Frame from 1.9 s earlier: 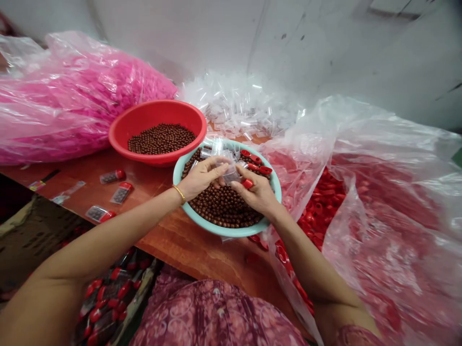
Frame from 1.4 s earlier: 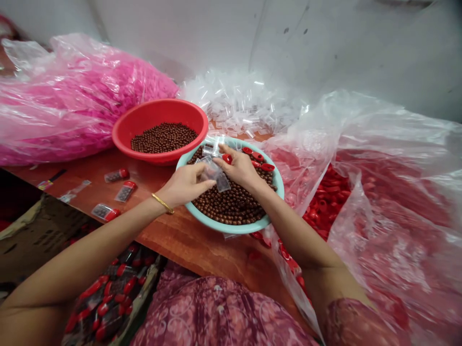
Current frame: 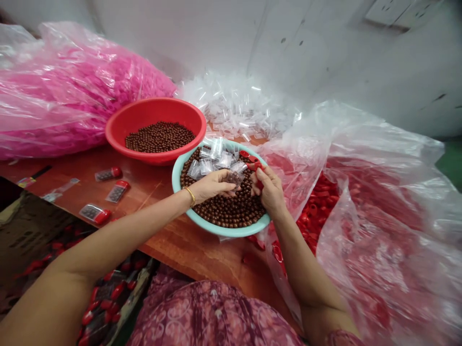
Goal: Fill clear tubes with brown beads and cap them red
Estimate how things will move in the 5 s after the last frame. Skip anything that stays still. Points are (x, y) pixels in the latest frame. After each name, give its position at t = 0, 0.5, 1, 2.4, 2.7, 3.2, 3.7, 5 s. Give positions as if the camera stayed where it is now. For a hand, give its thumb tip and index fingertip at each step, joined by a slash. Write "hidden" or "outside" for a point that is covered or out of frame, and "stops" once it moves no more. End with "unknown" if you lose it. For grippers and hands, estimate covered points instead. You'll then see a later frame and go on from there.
clear plastic tube: (232, 178) (233, 183) (230, 185) (234, 195) (234, 202) (182, 191) hidden (103, 202)
red plastic cap: (256, 167) (242, 178) (239, 179) (242, 195) (242, 201) (193, 188) (127, 184) (114, 206)
clear plastic tube: hidden hidden hidden hidden hidden (216, 189) (216, 189) (238, 176)
red plastic cap: hidden hidden hidden hidden hidden hidden (247, 169) (274, 176)
left hand: (237, 188)/(239, 182) (239, 195)/(240, 185) (240, 196)/(240, 186) (236, 203)/(234, 196) (235, 208)/(233, 200) (193, 196)/(188, 195) (139, 186)/(135, 182) (241, 189)/(243, 179)
right hand: (256, 168)/(250, 168) (244, 173)/(236, 181) (238, 182)/(226, 175) (254, 160)/(239, 169) (246, 162)/(226, 154) (262, 161)/(258, 158) (251, 175)/(253, 173) (263, 173)/(266, 175)

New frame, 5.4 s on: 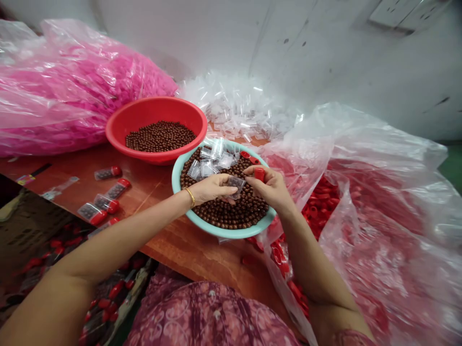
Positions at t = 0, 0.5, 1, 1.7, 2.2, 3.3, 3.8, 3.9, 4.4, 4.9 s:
clear plastic tube: (235, 185) (238, 188) (236, 183) (232, 180) (233, 182) (233, 197) (224, 197) (193, 196) hidden hidden
red plastic cap: (260, 175) (255, 178) (249, 175) (243, 182) (244, 175) (241, 195) (234, 195) (203, 193) hidden hidden
red plastic cap: hidden hidden hidden hidden hidden hidden hidden (245, 155) (254, 174) (242, 185)
left hand: (239, 191)/(239, 188) (243, 195)/(239, 193) (240, 191)/(238, 191) (244, 188)/(237, 188) (241, 193)/(240, 187) (236, 207)/(232, 202) (227, 202)/(220, 201) (202, 199)/(192, 203) (175, 194)/(173, 190) (224, 186)/(227, 188)
right hand: (246, 178)/(245, 175) (241, 182)/(239, 181) (248, 173)/(244, 171) (247, 184)/(244, 178) (247, 177)/(238, 169) (261, 158)/(231, 153) (254, 153)/(235, 154) (246, 156)/(248, 152) (249, 174)/(254, 169) (248, 183)/(241, 175)

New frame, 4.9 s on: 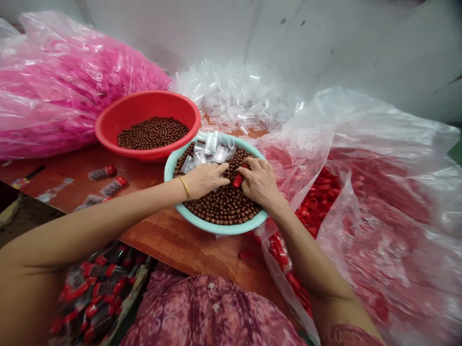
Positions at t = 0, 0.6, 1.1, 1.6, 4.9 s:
clear plastic tube: (219, 185) (219, 184) (224, 181) (230, 178) hidden
red plastic cap: (238, 180) (242, 170) (259, 154) (254, 162) hidden
left hand: (218, 182)/(222, 184) (218, 190)/(210, 192) (233, 181)/(230, 179) (233, 186)/(236, 178) (205, 165)/(197, 156)
right hand: (244, 178)/(236, 170) (251, 175)/(249, 172) (259, 164)/(253, 162) (255, 167)/(243, 158) (298, 202)/(313, 187)

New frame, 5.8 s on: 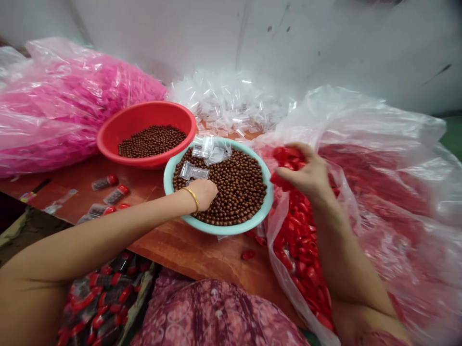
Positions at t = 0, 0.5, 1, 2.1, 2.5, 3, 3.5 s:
handful of red caps: (289, 163) (241, 160) (226, 162) stops
clear plastic tube: hidden (219, 189) (220, 177) (219, 169) (221, 175) stops
red plastic cap: hidden hidden hidden (248, 169) (232, 164) (226, 169) (227, 172)
left hand: (206, 198)/(209, 197) (218, 193)/(217, 191) (222, 188)/(220, 186) (223, 175)/(223, 170) (228, 186)/(229, 176) (227, 182)/(224, 176) (228, 183)/(223, 180)
right hand: (275, 168)/(280, 148) (233, 163)/(234, 149) (250, 156)/(244, 150) (246, 175)/(242, 170) (231, 169)/(225, 168) (228, 177)/(218, 161) (234, 183)/(226, 160)

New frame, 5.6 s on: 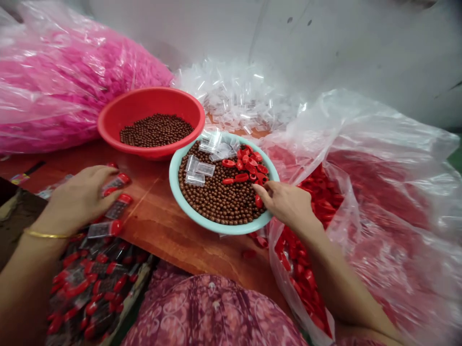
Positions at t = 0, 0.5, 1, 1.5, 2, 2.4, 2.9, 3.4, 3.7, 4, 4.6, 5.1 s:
clear plastic tube: (205, 169) (207, 174) (224, 178) (242, 182) (238, 181) (234, 175) (233, 184) (233, 193) (186, 174) (163, 179) (121, 188) (121, 188)
red plastic cap: (258, 200) (258, 185) (261, 185) (265, 180) (246, 168) (244, 170) (242, 178) (242, 193) (197, 170) (174, 174) (132, 182) (132, 182)
clear plastic tube: (195, 179) (195, 179) (195, 179) (195, 179) (195, 179) (195, 179) (195, 179) (195, 179) (195, 179) (195, 179) (212, 187) (218, 182)
red plastic cap: hidden hidden hidden hidden hidden hidden hidden hidden hidden hidden (237, 188) (243, 169)
left hand: (128, 180)/(127, 173) (204, 171)/(204, 169) (217, 199)/(212, 204) (236, 191)/(236, 188) (238, 189)/(245, 184) (239, 184)/(235, 182) (236, 192)/(232, 188) (235, 199)/(232, 189) (188, 179)/(182, 178) (165, 172)/(165, 168) (209, 184)/(212, 184) (225, 189)/(224, 191)
right hand: (253, 188)/(262, 192) (255, 190)/(258, 183) (256, 187)/(257, 185) (267, 181)/(257, 179) (251, 172)/(241, 161) (249, 180)/(241, 159) (249, 171)/(236, 170) (246, 151)/(223, 143) (260, 162)/(249, 162) (238, 176)/(236, 168) (239, 175)/(243, 174) (240, 173)/(244, 169)

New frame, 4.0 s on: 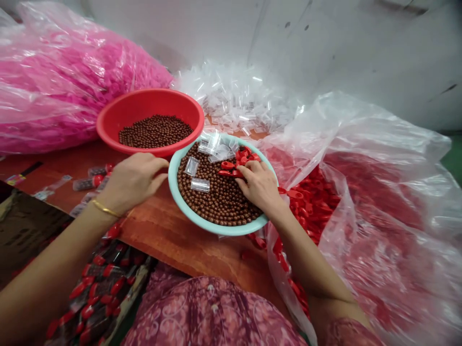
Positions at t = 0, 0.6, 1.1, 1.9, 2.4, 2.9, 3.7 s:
clear plastic tube: (163, 180) (120, 189) stops
red plastic cap: (174, 175) (132, 182) stops
clear plastic tube: (200, 185) (211, 188) (217, 183) (228, 173) (223, 175) (220, 179) (227, 197)
red plastic cap: hidden (236, 189) (242, 170) (245, 165) (231, 169) (229, 175) (237, 196)
left hand: (165, 173)/(165, 169) (208, 185)/(211, 185) (224, 190)/(223, 192) (234, 182)/(233, 175) (233, 182)/(233, 180) (223, 188)/(223, 183) (229, 201)/(228, 193)
right hand: (237, 178)/(235, 169) (237, 177)/(242, 176) (239, 174)/(243, 171) (246, 165)/(242, 169) (238, 176)/(229, 163) (230, 186)/(222, 167) (255, 155)/(224, 147)

